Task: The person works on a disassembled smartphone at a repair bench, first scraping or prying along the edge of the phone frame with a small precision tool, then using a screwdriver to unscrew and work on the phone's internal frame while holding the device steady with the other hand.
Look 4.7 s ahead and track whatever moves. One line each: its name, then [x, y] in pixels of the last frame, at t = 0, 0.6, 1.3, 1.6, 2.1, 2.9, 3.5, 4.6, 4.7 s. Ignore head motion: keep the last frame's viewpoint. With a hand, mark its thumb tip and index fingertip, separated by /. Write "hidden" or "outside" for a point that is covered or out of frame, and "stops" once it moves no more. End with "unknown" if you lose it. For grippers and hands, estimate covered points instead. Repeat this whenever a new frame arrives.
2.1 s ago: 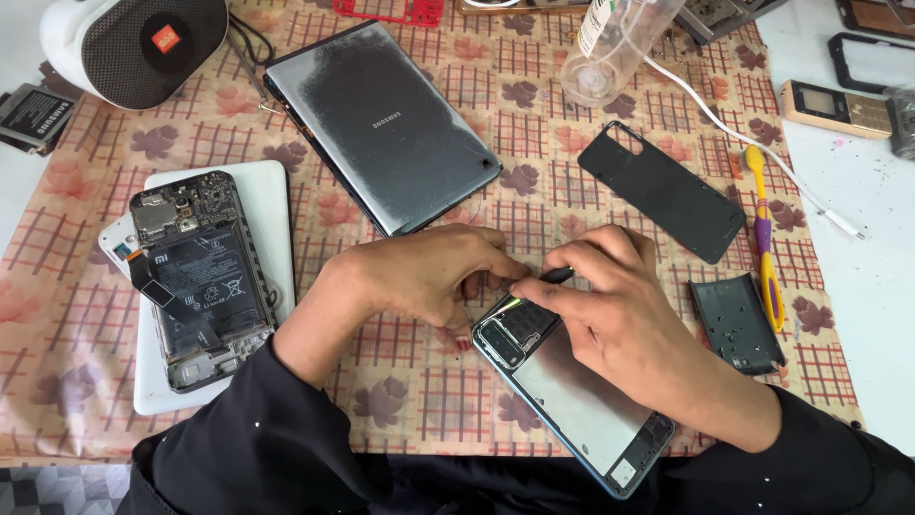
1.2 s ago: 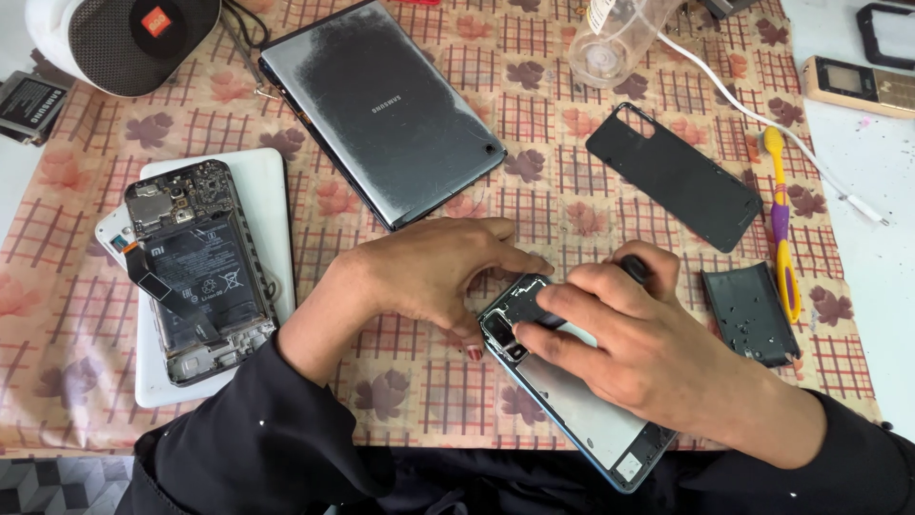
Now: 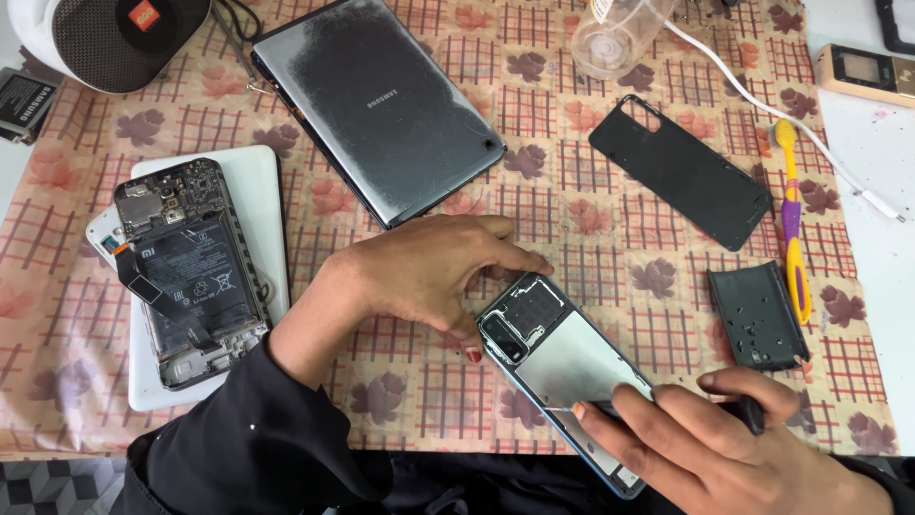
smartphone with back cover removed and silver inner plate: [570, 383] [578, 384] [554, 382] [549, 381] [537, 366] [546, 370] [546, 372] [523, 363] [526, 363]
black and green precision screwdriver: [661, 412] [699, 453] [710, 489] [718, 509] [732, 484] [725, 382] [681, 409] [734, 475] [735, 478]
left hand: [460, 355]/[545, 276] [464, 358]/[541, 277] [443, 358]/[523, 269] [437, 351]/[513, 269] [428, 351]/[511, 259] [497, 445]/[577, 349] [504, 446]/[577, 346] [559, 495]/[614, 404] [557, 493]/[615, 405]
right hand: [633, 456]/[593, 419] [658, 486]/[625, 460] [684, 498]/[637, 497] [693, 493]/[643, 496] [681, 505]/[706, 488] [712, 441]/[686, 415] [670, 475]/[630, 461] [696, 484]/[694, 464] [700, 487]/[692, 463]

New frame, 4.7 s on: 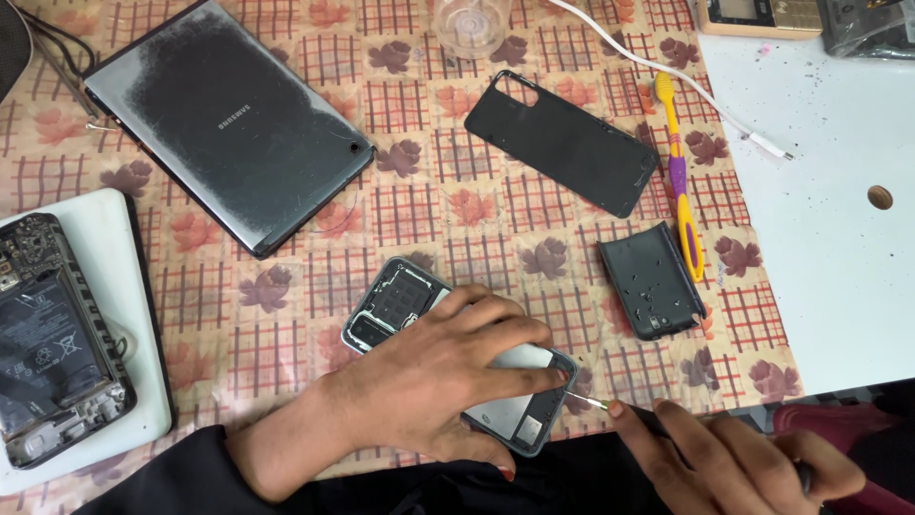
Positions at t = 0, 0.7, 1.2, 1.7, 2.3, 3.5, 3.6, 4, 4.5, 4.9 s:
smartphone with back cover removed and silver inner plate: [462, 358] [457, 356] [460, 356] [462, 357] [462, 357] [447, 361] stops
black and green precision screwdriver: [686, 432] [680, 414] [680, 411] [684, 410] [688, 419] [748, 435] [749, 433] [744, 429] [743, 424] [733, 419]
left hand: [505, 482]/[553, 384] [504, 482]/[552, 383] [503, 480]/[551, 384] [506, 479]/[553, 386] [507, 483]/[553, 389] [555, 454]/[536, 419] [544, 429]/[534, 402] [519, 403]/[535, 383] [507, 437]/[492, 434] outside
right hand: [655, 447]/[644, 424] [666, 444]/[625, 407] [662, 453]/[628, 407] [666, 446]/[631, 412] [669, 454]/[635, 416] [701, 439]/[718, 425] [692, 447]/[710, 431] [697, 441]/[712, 420] [687, 432]/[709, 410] [674, 430]/[697, 404]

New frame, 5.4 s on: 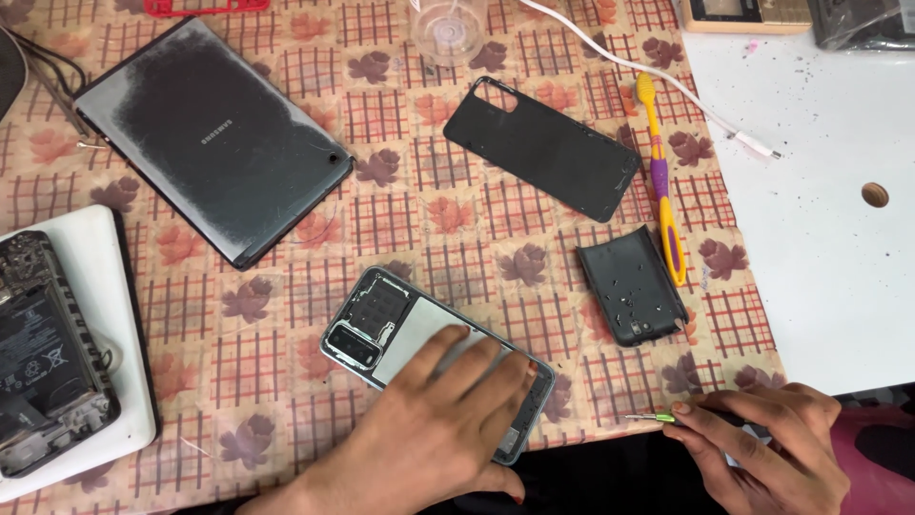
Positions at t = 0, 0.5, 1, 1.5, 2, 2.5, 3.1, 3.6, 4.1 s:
black and green precision screwdriver: [732, 422] [722, 419] stops
left hand: [516, 500]/[505, 388] [509, 500]/[524, 378] [518, 491]/[520, 372] [521, 381]/[527, 363] [499, 363]/[528, 346] [507, 376]/[525, 356] [506, 365]/[527, 355] [517, 387]/[527, 363] [475, 384]/[499, 360]

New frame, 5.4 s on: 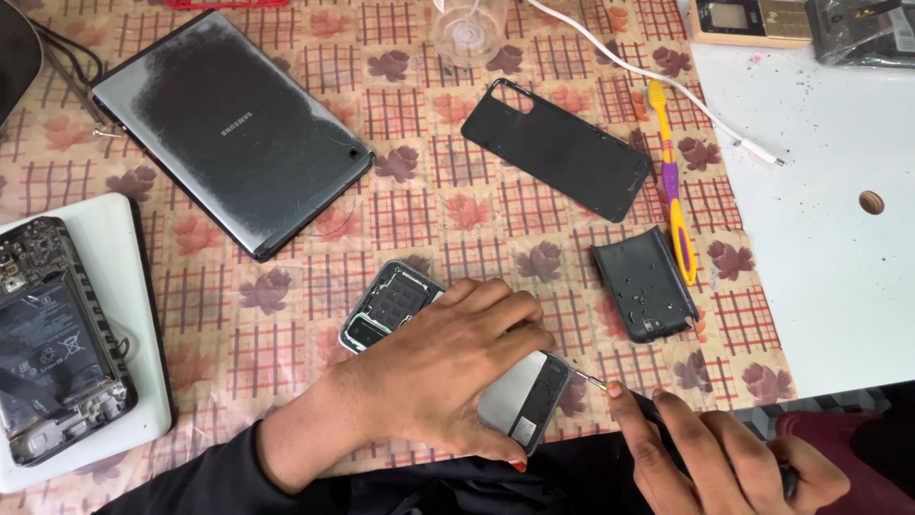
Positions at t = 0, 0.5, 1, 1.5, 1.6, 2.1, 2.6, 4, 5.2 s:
black and green precision screwdriver: [675, 421] [674, 414] [676, 391] [680, 404] [677, 412] [679, 409] [667, 411] [670, 397] [703, 407]
left hand: [513, 473]/[542, 344] [512, 489]/[551, 350] [510, 481]/[557, 353] [512, 482]/[555, 355] [514, 485]/[554, 356] [514, 482]/[555, 353] [509, 482]/[553, 352] [513, 490]/[558, 355] [536, 411]/[551, 390]
right hand: [633, 421]/[641, 409] [634, 423]/[633, 395] [647, 433]/[626, 401] [637, 436]/[634, 413] [634, 431]/[633, 418] [646, 435]/[635, 415] [630, 433]/[626, 413] [632, 419]/[627, 400] [661, 423]/[673, 406]

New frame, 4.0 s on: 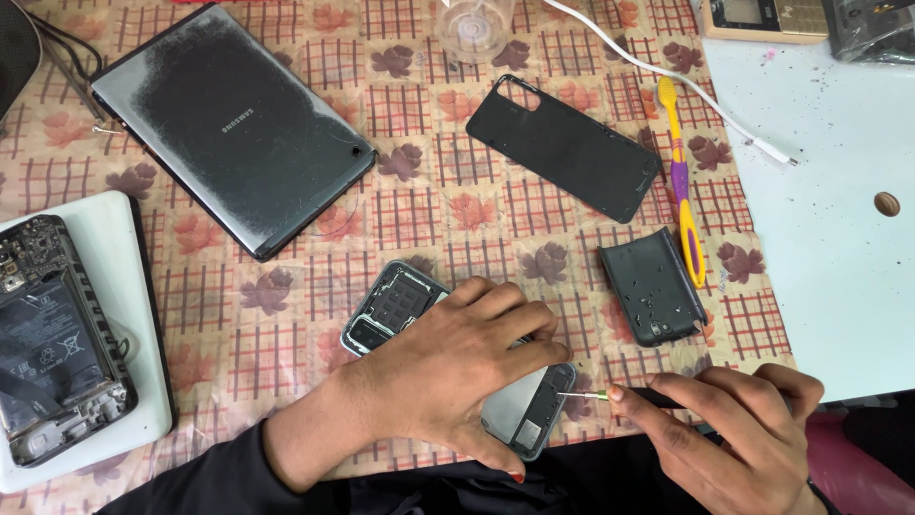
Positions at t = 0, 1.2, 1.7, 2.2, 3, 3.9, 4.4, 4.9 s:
black and green precision screwdriver: [675, 399] [708, 409] [702, 406] [699, 399] [691, 398] [689, 399] [690, 401] [699, 386]
left hand: [516, 491]/[562, 356] [539, 412]/[555, 391] [552, 429]/[534, 395] [533, 405]/[536, 386] [533, 400]/[551, 370] [545, 401]/[551, 377] [502, 404]/[533, 367] [490, 301]/[474, 299]
right hand: [636, 420]/[631, 401] [665, 425]/[678, 407] [656, 419]/[674, 398] [653, 417]/[667, 395] [640, 410]/[655, 391] [637, 414]/[655, 388] [638, 417]/[656, 390] [644, 390]/[664, 364]

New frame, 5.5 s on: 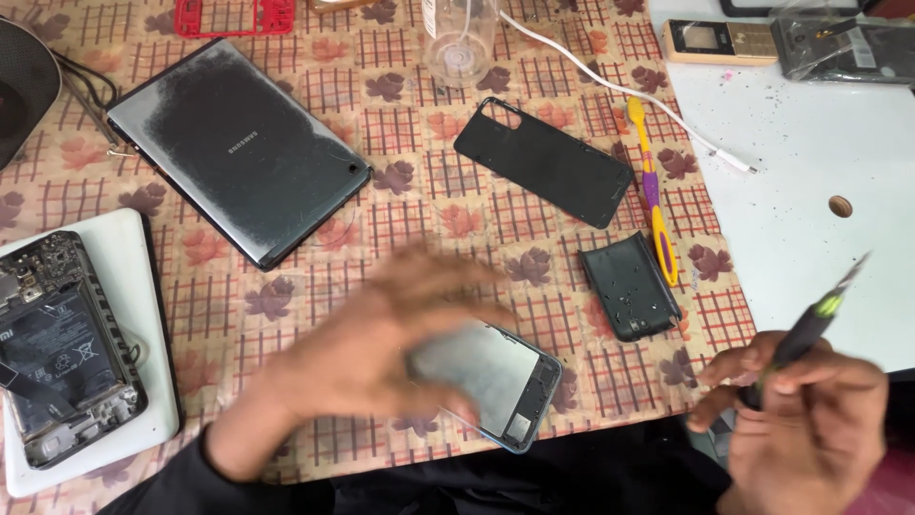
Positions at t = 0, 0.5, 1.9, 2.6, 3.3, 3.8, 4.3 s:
smartphone with back cover removed and silver inner plate: [452, 360] [455, 341] [472, 341] [474, 368] stops
black and green precision screwdriver: [805, 329] [843, 351] [740, 297] [641, 299] [634, 297] [641, 302] [638, 304]
left hand: [470, 420]/[498, 330] [531, 414]/[530, 328] [528, 409]/[524, 298] [522, 437]/[533, 324] stops
right hand: [793, 385]/[788, 374] [832, 376]/[863, 343] [719, 304]/[829, 304] [619, 299]/[722, 272] [610, 302]/[703, 270] [621, 304]/[714, 281] [618, 303]/[714, 281]

